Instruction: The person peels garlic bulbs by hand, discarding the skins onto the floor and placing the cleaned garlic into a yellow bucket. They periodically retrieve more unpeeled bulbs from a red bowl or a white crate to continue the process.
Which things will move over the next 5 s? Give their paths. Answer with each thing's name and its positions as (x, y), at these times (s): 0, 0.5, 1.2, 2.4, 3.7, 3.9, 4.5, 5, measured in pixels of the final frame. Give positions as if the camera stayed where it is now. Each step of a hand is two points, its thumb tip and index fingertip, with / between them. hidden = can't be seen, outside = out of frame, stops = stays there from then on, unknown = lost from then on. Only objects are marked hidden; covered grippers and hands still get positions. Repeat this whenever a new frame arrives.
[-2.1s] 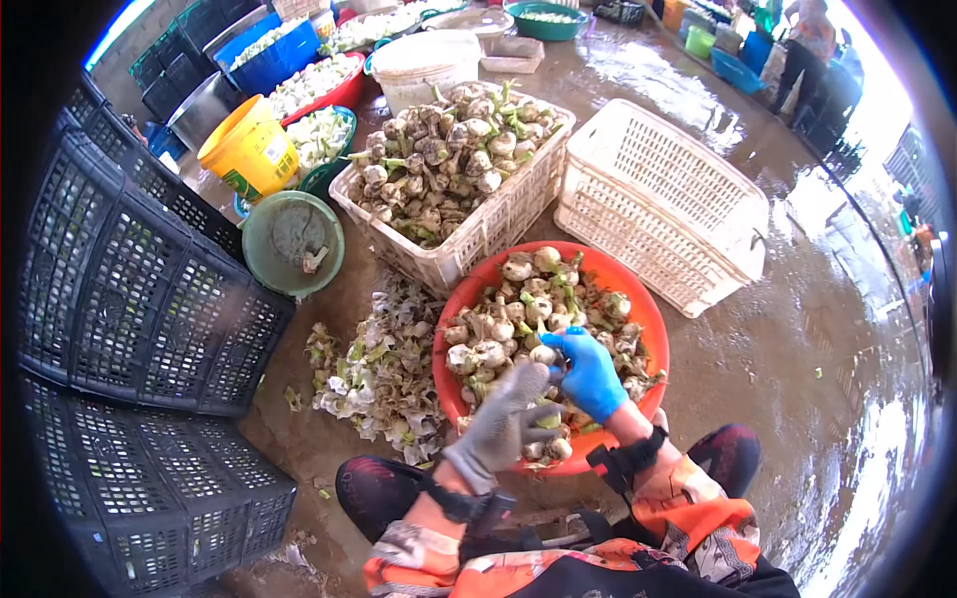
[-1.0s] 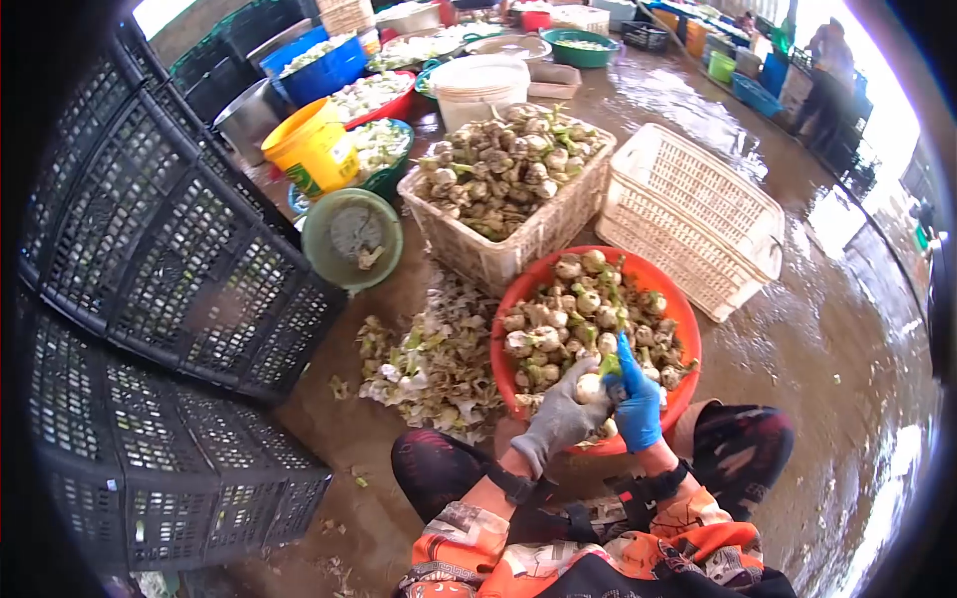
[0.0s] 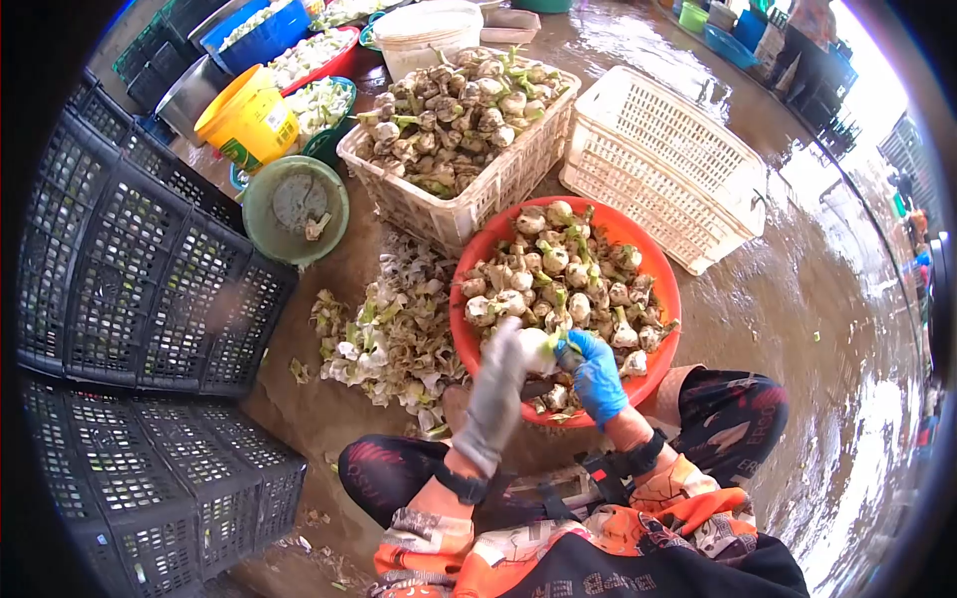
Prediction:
garlic bulb: (535, 350) (447, 357) (465, 362) (472, 346) (412, 357) (525, 319) hidden hidden
garlic bulb: hidden hidden hidden hidden hidden hidden (618, 254) (532, 326)
left hand: (504, 333)/(533, 332) (401, 332)/(452, 316) (466, 345)/(477, 334) (462, 335)/(465, 314) (409, 338)/(396, 303) (468, 321)/(473, 297) (543, 314)/(545, 311) (555, 334)/(525, 298)
right hand: (552, 349)/(547, 345) (469, 306)/(474, 298) (486, 351)/(485, 359) (492, 354)/(493, 349) (451, 333)/(440, 291) (526, 317)/(511, 301) (625, 252)/(620, 237) (535, 305)/(537, 288)

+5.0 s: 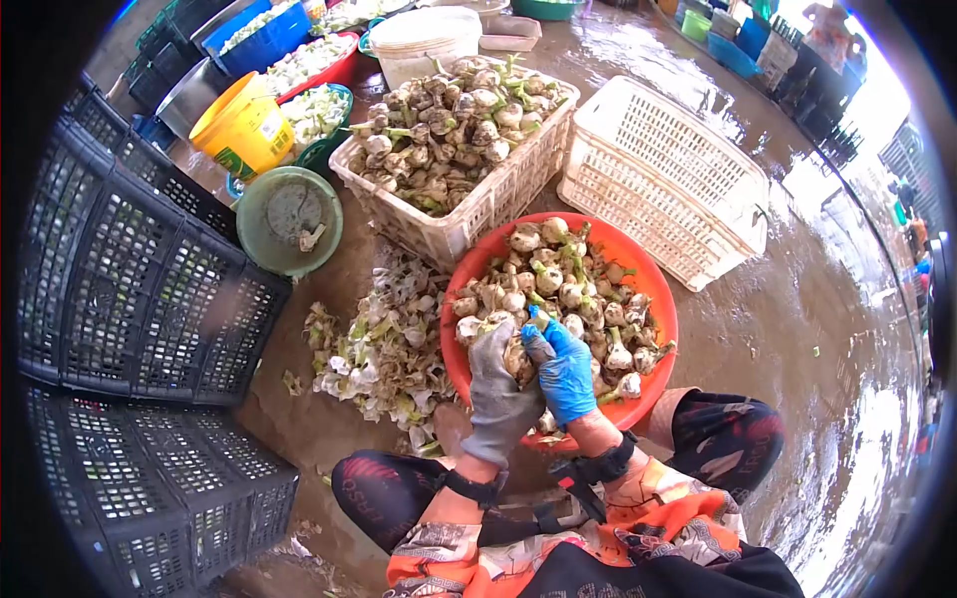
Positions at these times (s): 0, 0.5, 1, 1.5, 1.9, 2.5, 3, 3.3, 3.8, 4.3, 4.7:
mostly empty white crate: (665, 181) (665, 181) (665, 181) (665, 181) (665, 181) (665, 181) (665, 181) (665, 181) (665, 181) (678, 197) (724, 279)
garlic bulb: (519, 356) (499, 389) (454, 393) (379, 365) (403, 366) (403, 370) (392, 364) (385, 383) (677, 186) hidden hidden
left hand: (543, 364)/(511, 328) (519, 401)/(515, 356) (430, 359)/(455, 344) (369, 363)/(364, 342) (378, 362)/(401, 337) (405, 370)/(408, 350) (366, 371)/(367, 342) (379, 368)/(385, 348) (453, 326)/(477, 312) (497, 320)/(511, 316) (489, 334)/(507, 328)
right hand: (523, 334)/(526, 314) (533, 369)/(550, 318) (467, 392)/(457, 359) (422, 270)/(419, 294) (452, 316)/(445, 307) (406, 356)/(393, 348) (385, 255)/(374, 272) (360, 350)/(355, 318) (690, 183)/(670, 185) (729, 263)/(740, 266) (744, 377)/(755, 366)

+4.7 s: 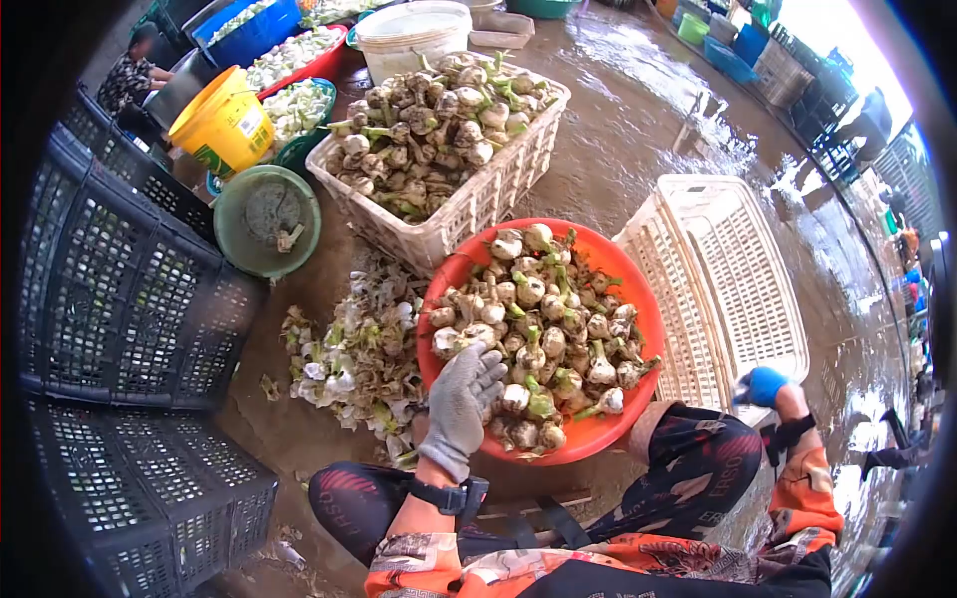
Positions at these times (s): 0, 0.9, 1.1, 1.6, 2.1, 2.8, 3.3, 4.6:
garlic bulb: hidden (513, 257) (458, 385) (418, 417) (441, 408) (357, 421) (381, 422) hidden
left hand: (464, 354)/(484, 345) (490, 364)/(444, 326) (490, 380)/(457, 353) (454, 427)/(427, 384) (412, 408)/(439, 384) (328, 413)/(339, 366) (350, 400)/(365, 375) (435, 363)/(450, 356)
right hand: (731, 394)/(742, 383) (542, 259)/(533, 249) (479, 336)/(474, 313) (441, 399)/(441, 350) (474, 392)/(469, 371) (405, 327)/(408, 312) (394, 398)/(396, 389) (631, 396)/(625, 403)

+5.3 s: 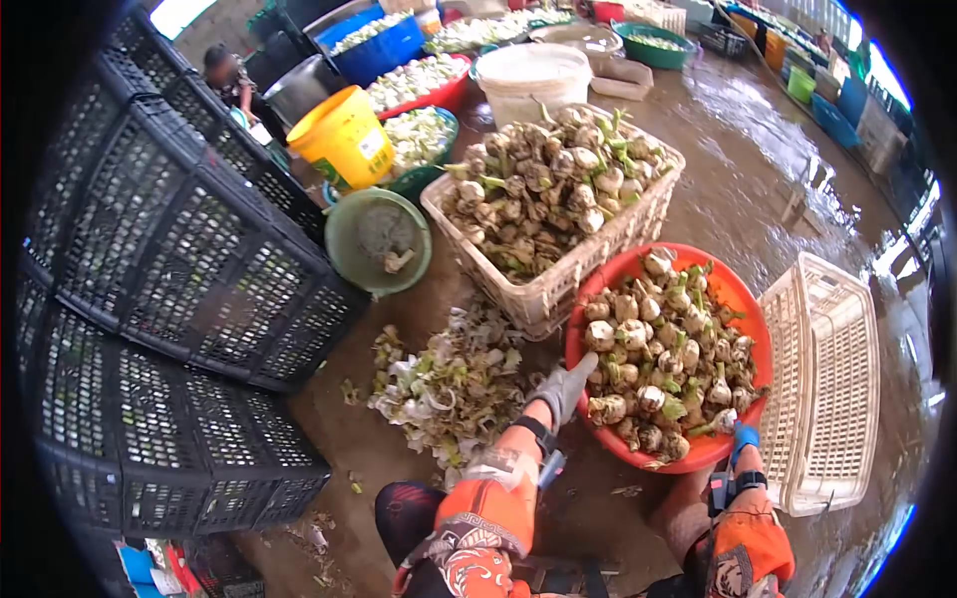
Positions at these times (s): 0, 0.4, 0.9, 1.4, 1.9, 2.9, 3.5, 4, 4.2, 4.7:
yellow bucket: (342, 139) (342, 139) (345, 136) (335, 139) (301, 180) (444, 340) (437, 348) stops
garlic bulb: hidden hidden hidden hidden hidden hidden hidden (597, 424) (594, 439) (570, 461)
left hand: (590, 363)/(577, 373) (351, 221)/(349, 234) (341, 127)/(312, 100) (345, 134)/(337, 125) (290, 254)/(285, 231) (427, 424)/(433, 395) (587, 466)/(591, 453) (624, 446)/(595, 390) (618, 457)/(589, 405) (595, 483)/(586, 431)
right hand: (736, 412)/(754, 404) (666, 330)/(663, 308) (503, 294)/(503, 264) (510, 290)/(501, 255) (525, 291)/(529, 263) (626, 377)/(624, 356) (613, 372)/(624, 368) (628, 415)/(620, 410) (612, 413)/(616, 404) (599, 452)/(621, 410)

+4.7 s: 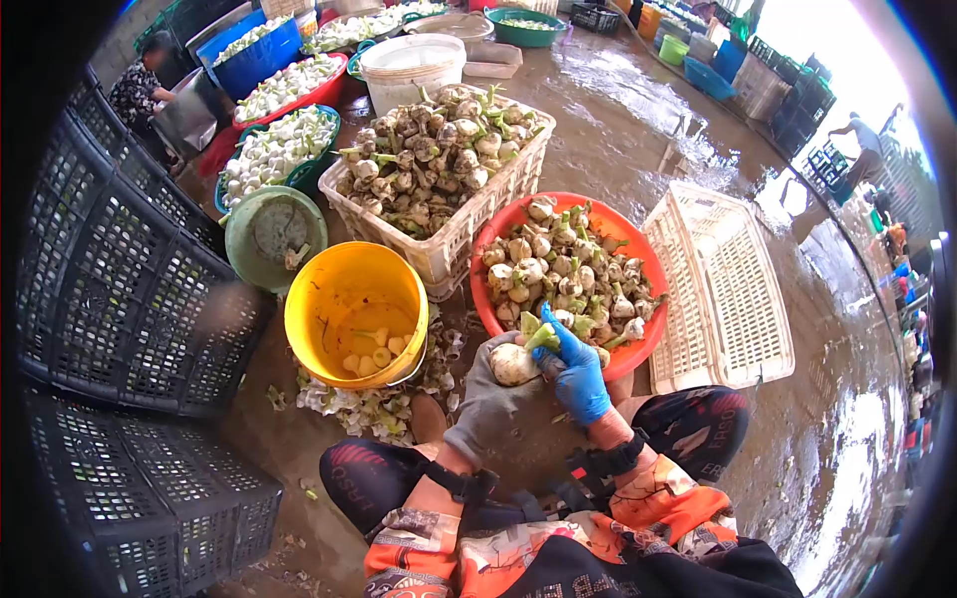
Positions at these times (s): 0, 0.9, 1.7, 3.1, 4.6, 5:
garlic bulb: (513, 363) (505, 357) (552, 404) hidden hidden hidden
garlic bulb: hidden hidden hidden (592, 291) (537, 378) (528, 371)
left hand: (542, 374)/(519, 334) (523, 370)/(512, 332) (555, 397)/(549, 351) (546, 350)/(531, 327) (519, 351)/(557, 380) (518, 342)/(537, 349)
right hand: (536, 347)/(542, 310) (538, 367)/(530, 346) (551, 308)/(557, 304) (585, 293)/(590, 277) (556, 356)/(557, 325) (550, 360)/(547, 341)

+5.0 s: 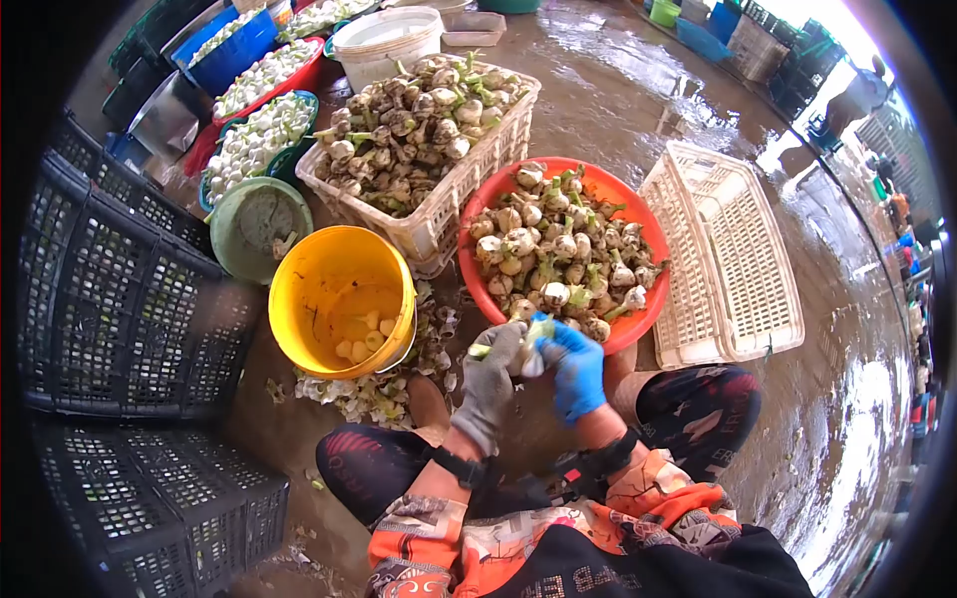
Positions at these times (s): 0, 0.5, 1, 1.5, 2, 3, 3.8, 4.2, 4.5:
garlic bulb: (517, 353) (493, 345) (485, 358) (493, 369) (507, 374) (483, 350) (526, 359) (522, 372) (515, 408)
garlic bulb: hidden hidden hidden hidden hidden (636, 295) (545, 328) (531, 346) (524, 364)
left hand: (505, 322)/(525, 328) (481, 313)/(508, 316) (452, 315)/(484, 295) (510, 345)/(519, 319) (525, 350)/(532, 321) (462, 319)/(470, 303) (552, 347)/(541, 311) (548, 363)/(523, 316) (567, 387)/(554, 329)
right hand: (541, 339)/(537, 319) (505, 352)/(508, 335) (520, 358)/(516, 321) (530, 386)/(518, 382) (537, 389)/(527, 382) (606, 294)/(609, 291) (560, 327)/(542, 319) (536, 345)/(563, 291) (557, 351)/(566, 292)

